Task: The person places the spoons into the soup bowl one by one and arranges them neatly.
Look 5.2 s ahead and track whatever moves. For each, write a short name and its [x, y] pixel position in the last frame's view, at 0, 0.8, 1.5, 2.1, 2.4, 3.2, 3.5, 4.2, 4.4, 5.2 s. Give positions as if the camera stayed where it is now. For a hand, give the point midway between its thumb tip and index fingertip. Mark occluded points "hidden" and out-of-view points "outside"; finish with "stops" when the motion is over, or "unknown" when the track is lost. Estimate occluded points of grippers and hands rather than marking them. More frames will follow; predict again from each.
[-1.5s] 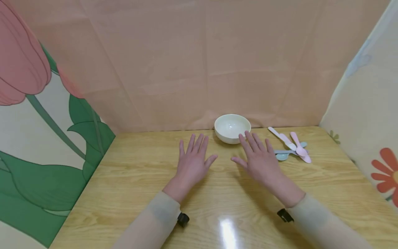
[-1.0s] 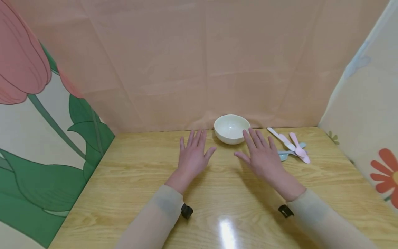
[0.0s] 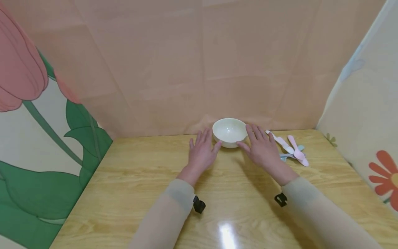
white soup bowl: [230, 132] [230, 132] [230, 132] [228, 135] [228, 136] [225, 145] [224, 148] [219, 156] [217, 158] [214, 160]
right hand: [250, 134] [252, 129] [250, 131] [248, 133] [248, 135] [246, 144] [245, 147] [240, 154] [238, 156] [236, 158]

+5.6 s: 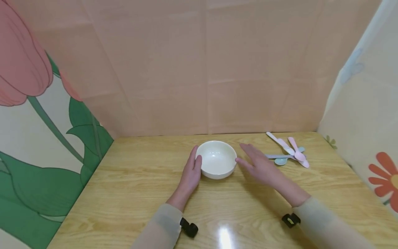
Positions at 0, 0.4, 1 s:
right hand: [246, 152] [260, 144] [279, 136]

